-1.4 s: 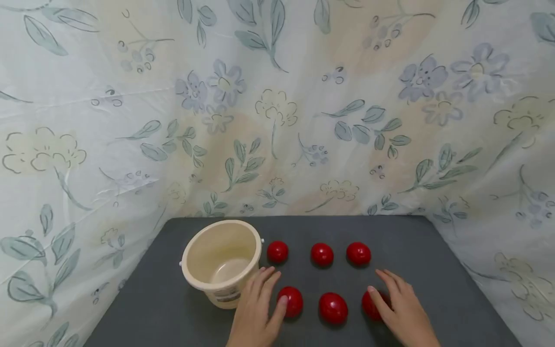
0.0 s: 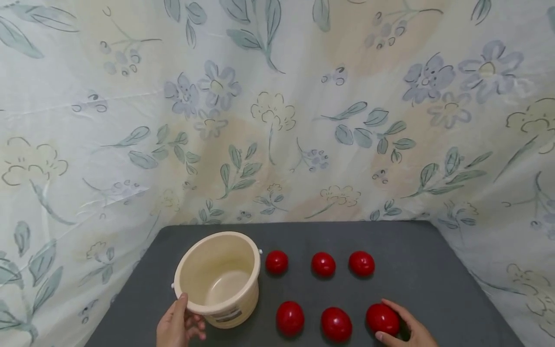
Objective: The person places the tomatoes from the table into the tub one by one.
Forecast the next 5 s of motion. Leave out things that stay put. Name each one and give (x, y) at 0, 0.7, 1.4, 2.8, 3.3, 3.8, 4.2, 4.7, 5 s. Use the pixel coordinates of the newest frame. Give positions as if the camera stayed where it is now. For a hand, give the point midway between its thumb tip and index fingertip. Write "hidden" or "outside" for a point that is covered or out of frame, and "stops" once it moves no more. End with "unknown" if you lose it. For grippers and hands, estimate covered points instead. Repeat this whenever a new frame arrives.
red tomato: (382, 321) (372, 271) (338, 225) (260, 214) (234, 228) (233, 243) (232, 251) (232, 251) (236, 247)
left hand: (190, 300) (171, 270) (170, 270) (173, 268) stops
right hand: (382, 318) (372, 266) (337, 222) (258, 211) (232, 225) (228, 240) (227, 249) (227, 249) (231, 246)

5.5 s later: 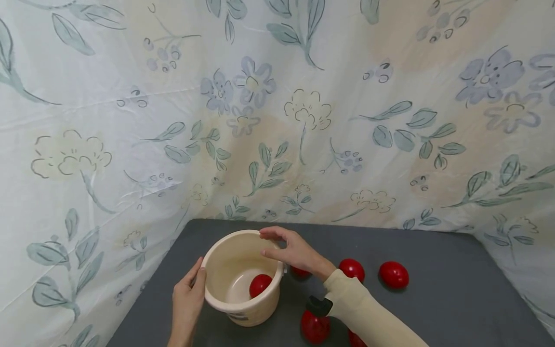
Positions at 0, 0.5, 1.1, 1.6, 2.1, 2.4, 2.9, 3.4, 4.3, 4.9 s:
red tomato: (356, 340) (356, 340) (356, 340) (356, 340) (356, 340) (356, 340) (356, 340) (366, 339) (365, 329) (361, 289)
right hand: (262, 243) (265, 242) (304, 237) (356, 241) (366, 279) (362, 300) (360, 324) (358, 337) (356, 325) (351, 290)

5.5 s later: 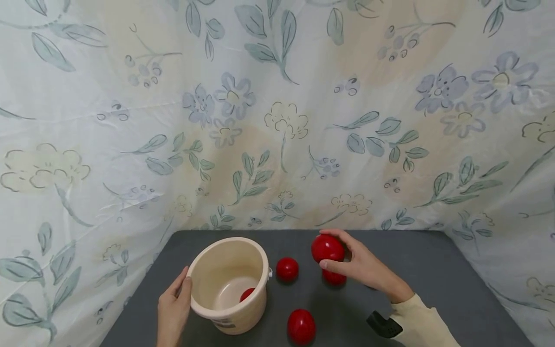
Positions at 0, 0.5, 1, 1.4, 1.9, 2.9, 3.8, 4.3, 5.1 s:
red tomato: (328, 250) (314, 245) (280, 244) (258, 248) (248, 242) (248, 258) (251, 262) (250, 264) (247, 289)
right hand: (323, 247) (308, 244) (275, 242) (253, 246) (242, 242) (242, 257) (243, 263) (242, 266) (246, 260)

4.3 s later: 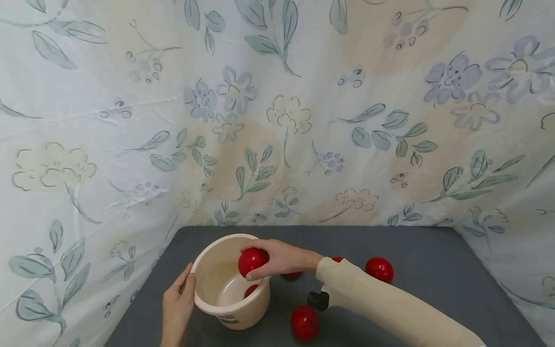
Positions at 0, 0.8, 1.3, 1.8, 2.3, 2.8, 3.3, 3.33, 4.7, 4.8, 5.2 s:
red tomato: (253, 263) (250, 287) stops
red tomato: (305, 323) (305, 323) (305, 323) (305, 323) (305, 323) (305, 323) (306, 323) (306, 323) (303, 315) (303, 313) (303, 287)
right hand: (245, 266) (249, 260) (276, 278) (289, 296) (291, 306) (297, 315) (299, 317) (299, 318) (298, 314) (298, 310) (298, 285)

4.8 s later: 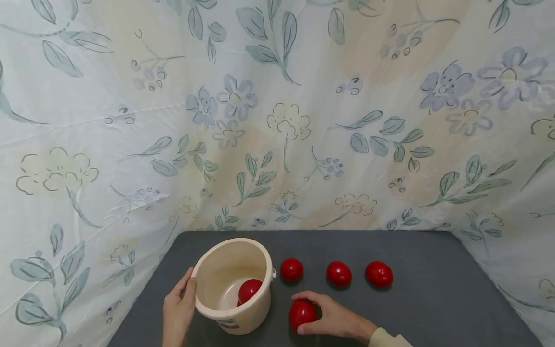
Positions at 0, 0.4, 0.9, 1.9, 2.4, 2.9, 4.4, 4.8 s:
red tomato: (303, 315) (302, 289) (305, 251) (266, 243) (248, 267) (244, 267) (245, 280) (251, 282)
right hand: (297, 313) (298, 287) (300, 248) (263, 241) (242, 266) (238, 267) (240, 264) (245, 257)

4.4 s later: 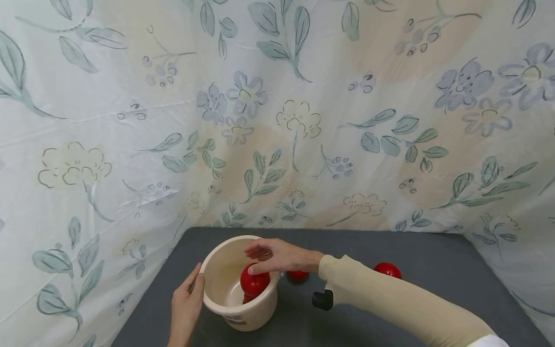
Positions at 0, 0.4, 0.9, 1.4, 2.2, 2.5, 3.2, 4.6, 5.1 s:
right hand: (248, 262) (253, 256) (263, 236) (295, 221) (361, 227) (381, 233) (377, 267) (384, 271) (383, 265)

